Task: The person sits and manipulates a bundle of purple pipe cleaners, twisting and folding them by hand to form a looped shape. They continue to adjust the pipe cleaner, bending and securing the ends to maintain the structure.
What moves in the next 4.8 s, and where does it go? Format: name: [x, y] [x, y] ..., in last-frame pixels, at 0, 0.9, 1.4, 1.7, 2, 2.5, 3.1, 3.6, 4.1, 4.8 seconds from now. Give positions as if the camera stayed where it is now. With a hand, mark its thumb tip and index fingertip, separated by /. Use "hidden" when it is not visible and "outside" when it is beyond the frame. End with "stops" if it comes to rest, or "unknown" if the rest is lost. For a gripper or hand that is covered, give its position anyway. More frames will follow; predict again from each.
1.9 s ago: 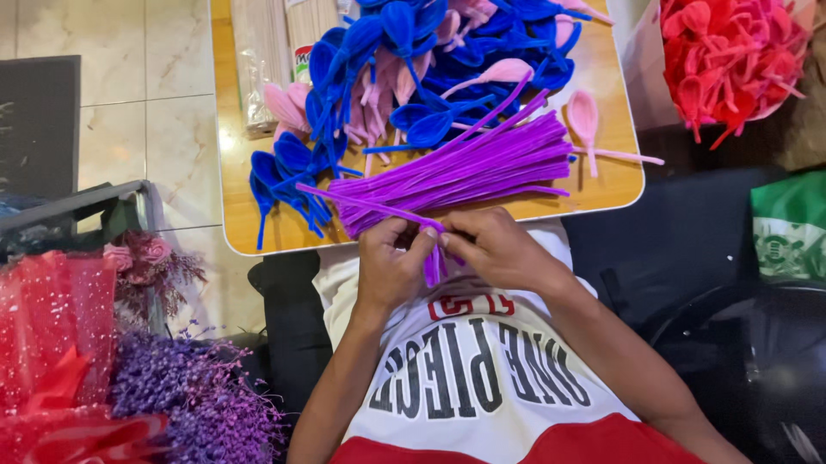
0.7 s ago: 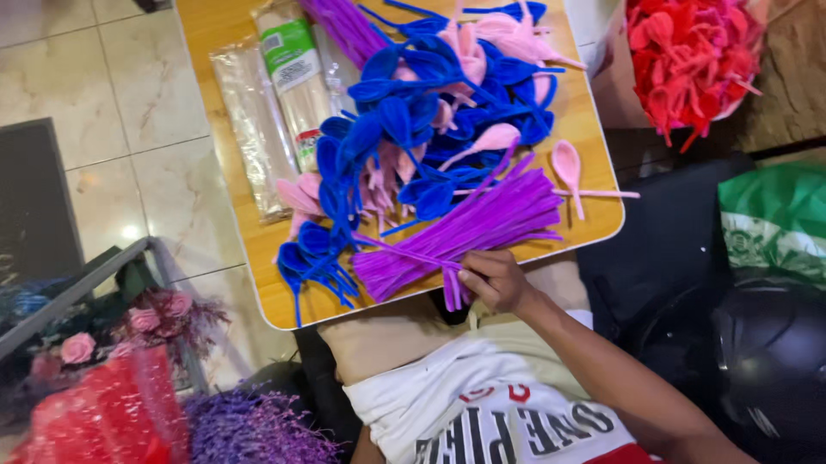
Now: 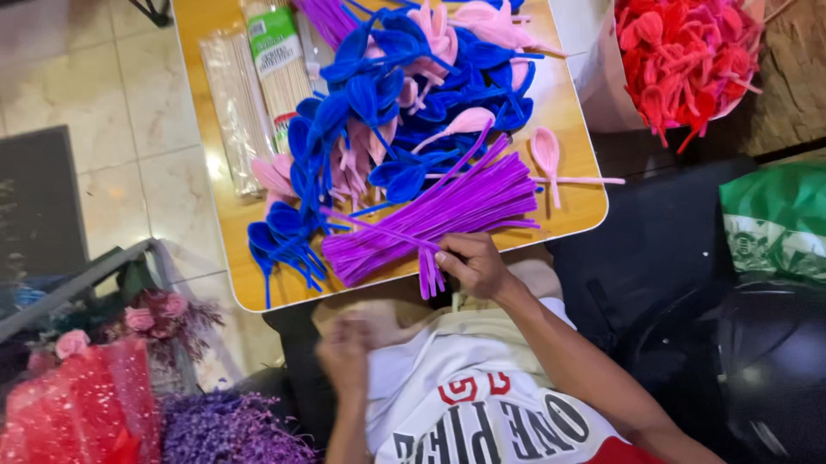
purple pipe cleaner petal: [427, 249] [451, 252] [440, 286] [437, 294] [438, 282] [437, 283] [437, 283] [433, 292] [430, 287] [436, 285]
left hand: [354, 315]/[361, 316] [414, 293]/[423, 289] [441, 287]/[443, 290] [439, 297]/[435, 303] [432, 275]/[429, 287] [435, 280]/[437, 287] [434, 295]/[435, 277] [435, 299]/[428, 306] [427, 290]/[427, 296] [423, 280]/[423, 284]
right hand: [436, 254]/[441, 263] [463, 261]/[459, 276] [446, 287]/[456, 305] [457, 287]/[468, 305] [437, 296]/[442, 303] [438, 295]/[453, 308] [440, 299]/[450, 318] [445, 299]/[453, 306] [439, 301]/[448, 314] [429, 309]/[431, 323]

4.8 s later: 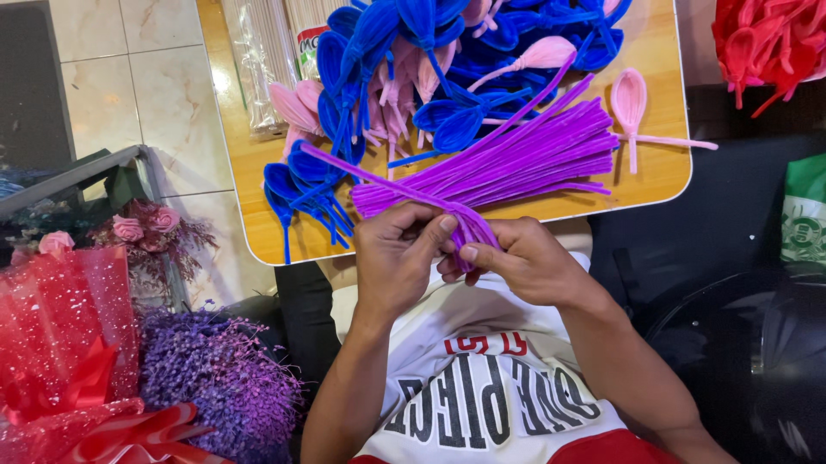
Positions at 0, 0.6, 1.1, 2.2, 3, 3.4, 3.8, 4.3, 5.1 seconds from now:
purple pipe cleaner petal: [467, 224] [461, 227] [465, 226] [474, 231] [448, 238] [445, 237] [441, 253] [464, 247] [437, 247]
left hand: [453, 216]/[451, 222] [458, 221]/[447, 240] [459, 210]/[453, 228] [463, 229]/[468, 231] [431, 218]/[438, 236] [414, 216]/[427, 231] [407, 222]/[431, 218] [452, 254]/[448, 268] [454, 247]/[454, 264]
right hand: [454, 251]/[454, 269] [455, 239]/[443, 251] [454, 247]/[450, 278] [465, 234]/[451, 241] [461, 246]/[479, 282] [470, 243]/[482, 277] [470, 257]/[492, 281] [471, 258]/[489, 270] [461, 247]/[452, 249]

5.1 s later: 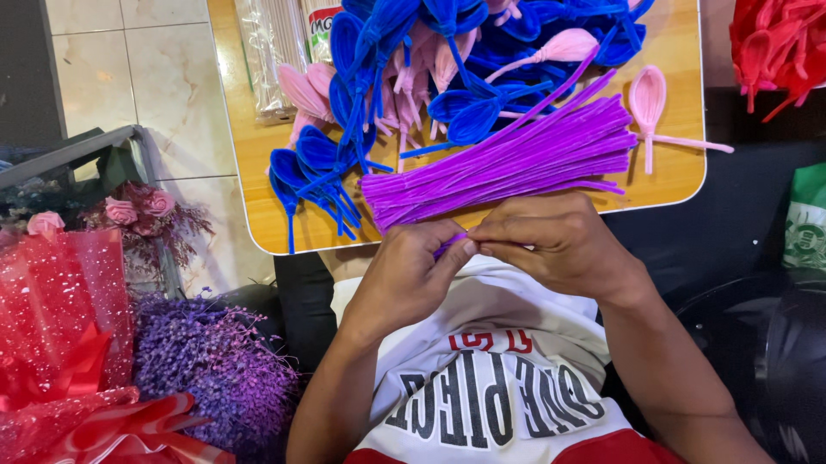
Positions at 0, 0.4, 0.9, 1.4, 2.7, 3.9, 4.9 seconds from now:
purple pipe cleaner petal: [452, 242] [453, 242] [450, 252] [451, 254] [477, 240] [498, 273] [502, 267]
left hand: [468, 243]/[467, 260] [469, 243]/[472, 252] [471, 248]/[482, 254] [472, 250]/[480, 262] [470, 243]/[474, 254] [494, 281]/[501, 279] [501, 269]/[511, 267]
right hand: [477, 243]/[468, 245] [478, 246]/[469, 238] [479, 246]/[473, 251] [483, 246]/[474, 248] [520, 266]/[523, 267] [494, 236]/[495, 256] [507, 256]/[509, 258]

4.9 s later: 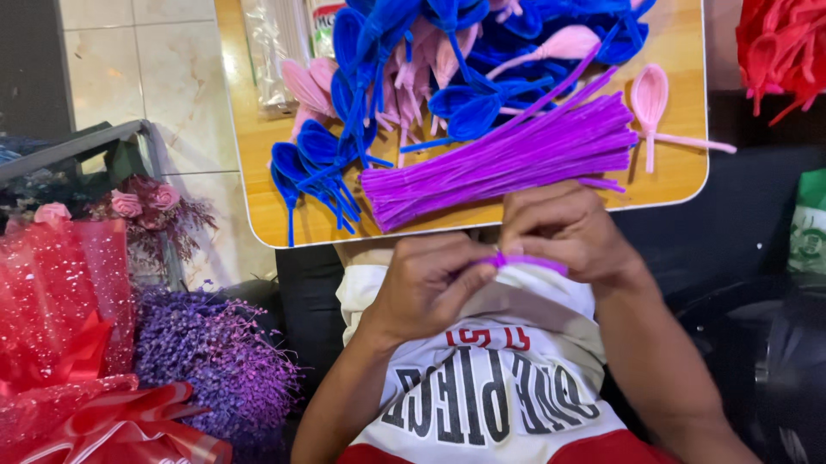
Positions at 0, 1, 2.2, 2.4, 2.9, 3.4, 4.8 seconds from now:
purple pipe cleaner petal: [496, 262] [463, 249] [466, 256] [461, 258] [463, 250] [450, 228] [466, 226]
left hand: [495, 264]/[505, 262] [472, 249]/[483, 243] [475, 256]/[481, 253] [474, 256]/[480, 255] [470, 250]/[481, 241] [466, 232]/[458, 209] [455, 238]/[466, 215]
right hand: [501, 251]/[503, 254] [482, 245]/[485, 246] [479, 253]/[492, 258] [480, 259]/[489, 259] [475, 247]/[476, 256] [467, 244]/[457, 258] [468, 233]/[473, 252]

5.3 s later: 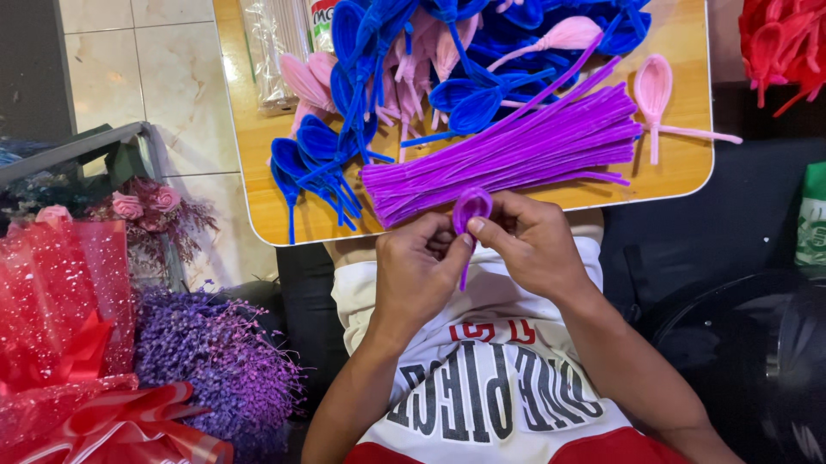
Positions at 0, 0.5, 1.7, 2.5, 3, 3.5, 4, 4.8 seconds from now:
purple pipe cleaner petal: [472, 213] [474, 214] [481, 218] [476, 221] [484, 220] [476, 213] [485, 222] [459, 90]
left hand: [469, 237]/[469, 231] [473, 238]/[474, 250] [477, 246]/[474, 260] [470, 245]/[469, 259] [481, 247]/[482, 262] [474, 240]/[473, 256] [473, 247]/[468, 264] [404, 190]/[407, 186]
right hand: [468, 220]/[470, 224] [467, 232]/[470, 216] [478, 185]/[469, 218] [471, 185]/[464, 228] [478, 184]/[456, 195] [469, 207]/[472, 214] [486, 218]/[483, 213] [510, 186]/[518, 136]

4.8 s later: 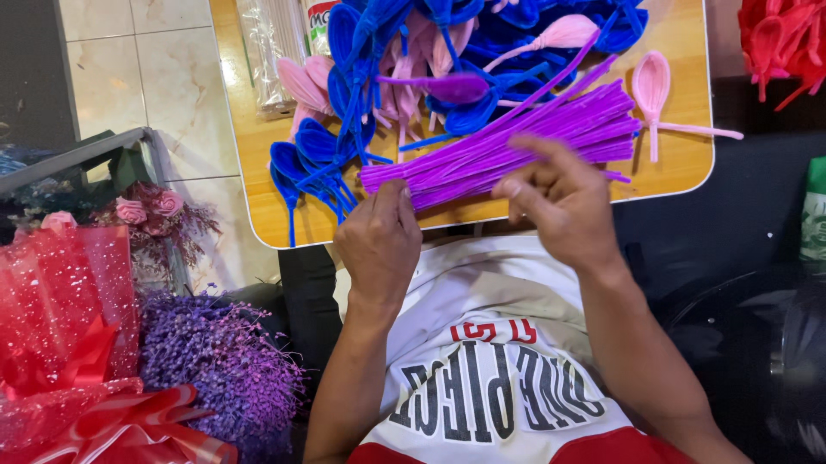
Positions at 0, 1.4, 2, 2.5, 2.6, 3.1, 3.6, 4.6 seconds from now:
single purple pipe cleaner: hidden [508, 209] [481, 266] [473, 281] [473, 284] [458, 243] [434, 235] [437, 217]
left hand: [402, 191]/[405, 187] [377, 208]/[352, 186] [434, 208]/[431, 199] [446, 209]/[445, 202] [447, 209]/[448, 203] [427, 203]/[433, 211] [400, 198]/[406, 199] [457, 227]/[461, 228]
right hand: [508, 186]/[515, 136] [583, 166]/[593, 162] [490, 225]/[496, 195] [468, 242]/[458, 225] [466, 243]/[456, 226] [490, 227]/[453, 238] [471, 252]/[450, 271] [475, 249]/[458, 250]

